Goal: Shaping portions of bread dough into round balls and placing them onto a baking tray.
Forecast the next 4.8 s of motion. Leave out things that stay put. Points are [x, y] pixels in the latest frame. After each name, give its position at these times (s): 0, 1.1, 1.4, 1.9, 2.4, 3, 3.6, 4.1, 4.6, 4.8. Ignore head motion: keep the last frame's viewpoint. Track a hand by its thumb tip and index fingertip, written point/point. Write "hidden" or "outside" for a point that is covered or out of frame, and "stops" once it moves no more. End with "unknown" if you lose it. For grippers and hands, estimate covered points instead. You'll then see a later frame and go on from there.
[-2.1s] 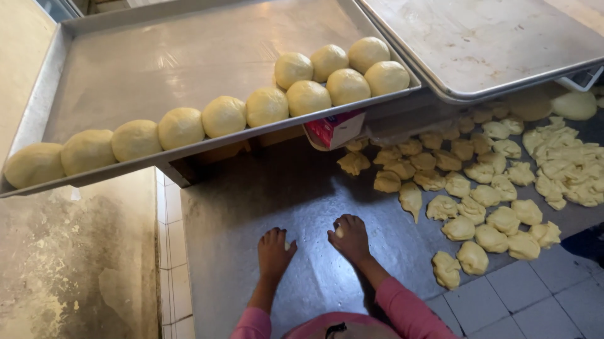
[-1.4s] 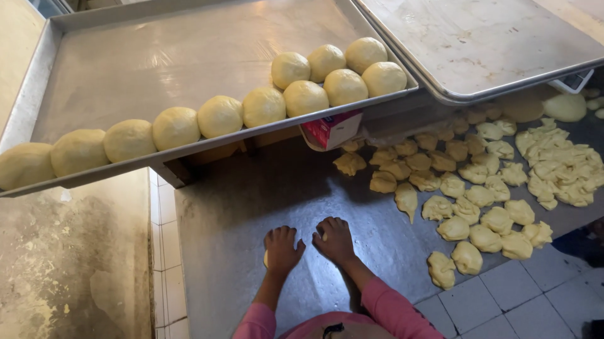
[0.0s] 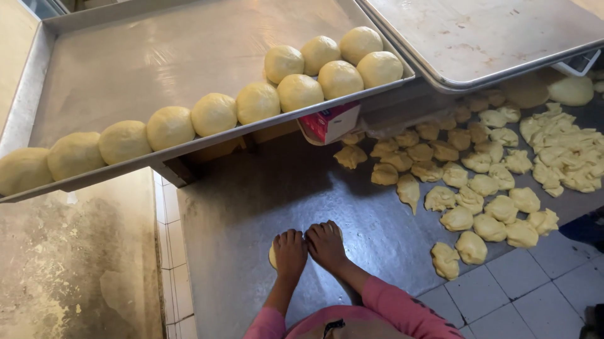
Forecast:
round dough ball: [279, 253] [263, 246] [276, 272] [266, 273] [274, 243] [279, 254] [276, 264] [267, 258] [287, 228] [279, 246]
round dough ball: [329, 236] [346, 230] [333, 258] [344, 244] [336, 223] [335, 241] [336, 251] [336, 235] [339, 227] [351, 235]
left hand: [302, 241]/[299, 235] [273, 243]/[265, 236] [302, 272]/[299, 268] [276, 281]/[272, 265] [288, 236]/[280, 230] [302, 243]/[300, 238] [301, 269]/[298, 259] [272, 255]/[269, 248] [300, 227]/[291, 219] [286, 250]/[283, 239]
right hand: [307, 240]/[308, 235] [339, 232]/[338, 221] [317, 268]/[317, 263] [341, 255]/[336, 241] [317, 229]/[326, 222] [310, 242]/[311, 237] [317, 263]/[322, 257] [332, 242]/[329, 234] [329, 229]/[334, 221] [343, 241]/[343, 232]

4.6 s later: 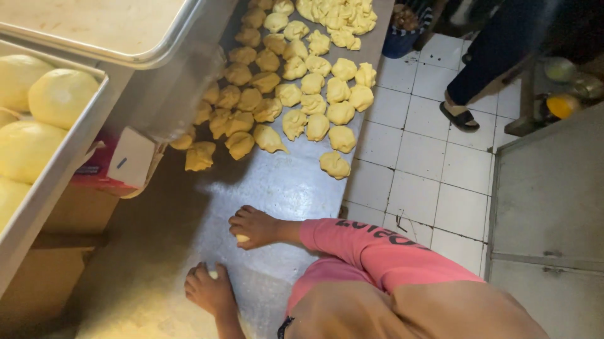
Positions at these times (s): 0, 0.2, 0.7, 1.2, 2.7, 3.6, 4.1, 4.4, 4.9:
round dough ball: [208, 279] [215, 304] [208, 293] [218, 315] [215, 318] [197, 310] [217, 324] [191, 315] [208, 329]
round dough ball: [246, 233] [259, 232] [233, 237] [250, 254] [239, 269] [230, 247] [247, 273] [227, 252] [250, 269]
left hand: [218, 264]/[203, 267] [225, 298]/[212, 293] [219, 257]/[205, 255] [241, 285]/[230, 287] [227, 286]/[219, 286] [204, 293]/[192, 296] [242, 303]/[231, 303] [204, 290]/[184, 294] [231, 308]/[221, 306]
right hand: [239, 244]/[237, 233] [258, 243]/[250, 238] [221, 253]/[216, 244] [237, 286]/[237, 277] [225, 286]/[220, 280] [219, 269]/[219, 250] [252, 301]/[244, 291] [216, 271]/[211, 255] [249, 298]/[245, 289]

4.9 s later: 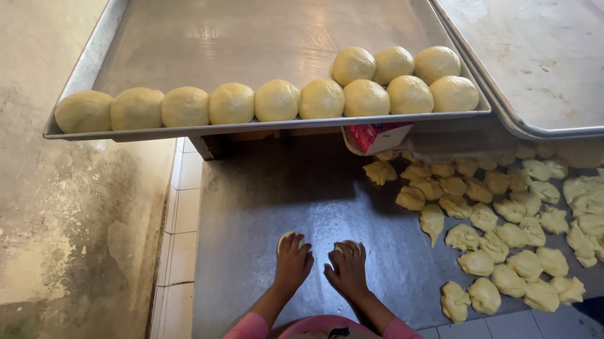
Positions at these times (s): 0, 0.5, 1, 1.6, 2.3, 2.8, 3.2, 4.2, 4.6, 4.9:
round dough ball: [290, 246] [274, 228] [287, 219] [289, 229] [285, 237] [285, 242] [288, 229] [280, 212] [289, 227] [289, 219]
round dough ball: [348, 254] [354, 236] [341, 221] [336, 228] [339, 238] [352, 246] [338, 229] [344, 213] [345, 230] [345, 224]
left hand: [311, 255]/[309, 246] [283, 227]/[279, 217] [308, 214]/[303, 207] [310, 223]/[307, 216] [306, 230]/[302, 224] [296, 251]/[293, 239] [307, 225]/[301, 216] [303, 208]/[292, 194] [309, 230]/[293, 216] [300, 222]/[298, 210]
right hand: [327, 266]/[332, 258] [342, 237]/[348, 229] [324, 221]/[331, 214] [322, 227]/[324, 221] [323, 235]/[328, 228] [336, 255]/[343, 241] [318, 226]/[326, 222] [327, 207]/[339, 193] [332, 232]/[337, 221] [334, 225]/[335, 213]

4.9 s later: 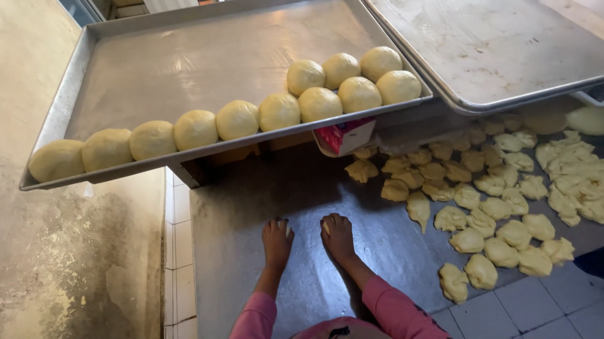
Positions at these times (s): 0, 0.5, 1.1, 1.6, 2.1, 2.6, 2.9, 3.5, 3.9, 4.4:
round dough ball: [279, 231] [279, 306] [280, 258] [294, 273] [277, 253] [283, 254] [281, 257] [279, 242] [295, 261] [287, 261]
round dough ball: [333, 227] [361, 293] [347, 258] [345, 260] [350, 243] [334, 239] [349, 246] [345, 230] [334, 253] [346, 254]
left hand: [291, 231]/[286, 220] [304, 315]/[292, 306] [298, 260]/[294, 251] [319, 263]/[318, 253] [289, 250]/[285, 247] [306, 242]/[303, 232] [292, 258]/[288, 248] [292, 238]/[286, 232] [314, 257]/[314, 252] [296, 271]/[298, 260]
right hand: [323, 230]/[323, 217] [343, 320]/[342, 296] [332, 244]/[336, 239] [320, 263]/[319, 253] [340, 241]/[342, 237] [319, 239]/[323, 233] [342, 252]/[344, 237] [331, 230]/[337, 225] [319, 257]/[319, 250] [338, 270]/[341, 254]

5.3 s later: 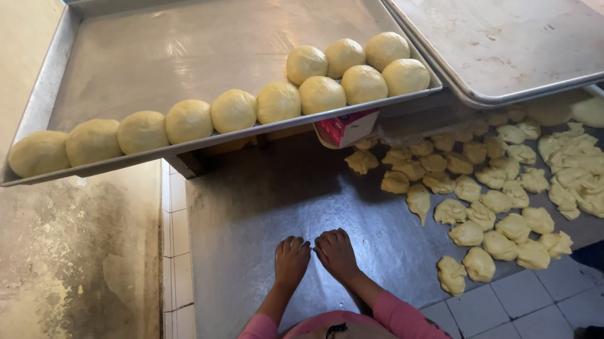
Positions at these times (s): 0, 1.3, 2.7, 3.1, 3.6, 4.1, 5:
round dough ball: [291, 255] [290, 255] [290, 262] [277, 258] [276, 261] [279, 253] [227, 46]
round dough ball: [332, 247] [332, 249] [335, 255] [342, 251] [342, 247] [339, 247] [298, 68]
left hand: [307, 248]/[306, 243] [312, 256]/[310, 247] [308, 258]/[305, 254] [295, 255]/[291, 250] [300, 262]/[291, 247] [296, 247]/[291, 251] [236, 49]/[227, 49]
right hand: [315, 248]/[316, 242] [316, 250]/[315, 247] [317, 259]/[319, 254] [329, 255]/[329, 251] [326, 255]/[333, 237] [324, 247]/[326, 243] [277, 59]/[275, 55]

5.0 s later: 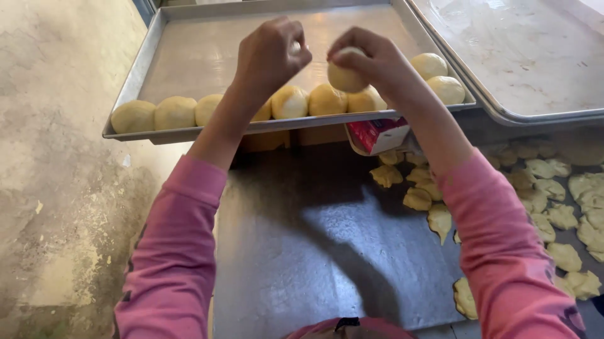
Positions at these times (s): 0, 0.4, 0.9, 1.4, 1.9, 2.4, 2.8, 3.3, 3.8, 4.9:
round dough ball: [288, 50] [277, 79] [275, 81] [278, 77] [276, 71] stops
round dough ball: [348, 71] [313, 74] [309, 74] [313, 68] stops
oblong lumpy dough portion: [465, 298] [465, 298] [465, 298] [465, 298] [468, 264] [444, 260] [364, 239] [358, 242] [343, 241] [306, 269]
rounded lumpy dough portion: [495, 284] [495, 284] [495, 284] [495, 284] [495, 284] [495, 284] [495, 284] [490, 262] [475, 269] [368, 257]
left hand: [301, 50]/[293, 49] [292, 53]/[297, 61] [297, 59]/[289, 60] [326, 64]/[319, 45] [383, 152]/[383, 121] [380, 258]/[387, 244] [334, 229]/[334, 216] [368, 259]/[371, 244] [346, 245]/[349, 239] [332, 268]/[327, 252]
right hand: [335, 58]/[333, 56] [303, 59]/[295, 61] [314, 65]/[309, 60] [395, 115]/[389, 102] [443, 255]/[453, 240] [440, 255]/[443, 246] [409, 228]/[421, 206] [480, 267]/[489, 259] [473, 263]/[478, 255] [344, 260]/[346, 245]

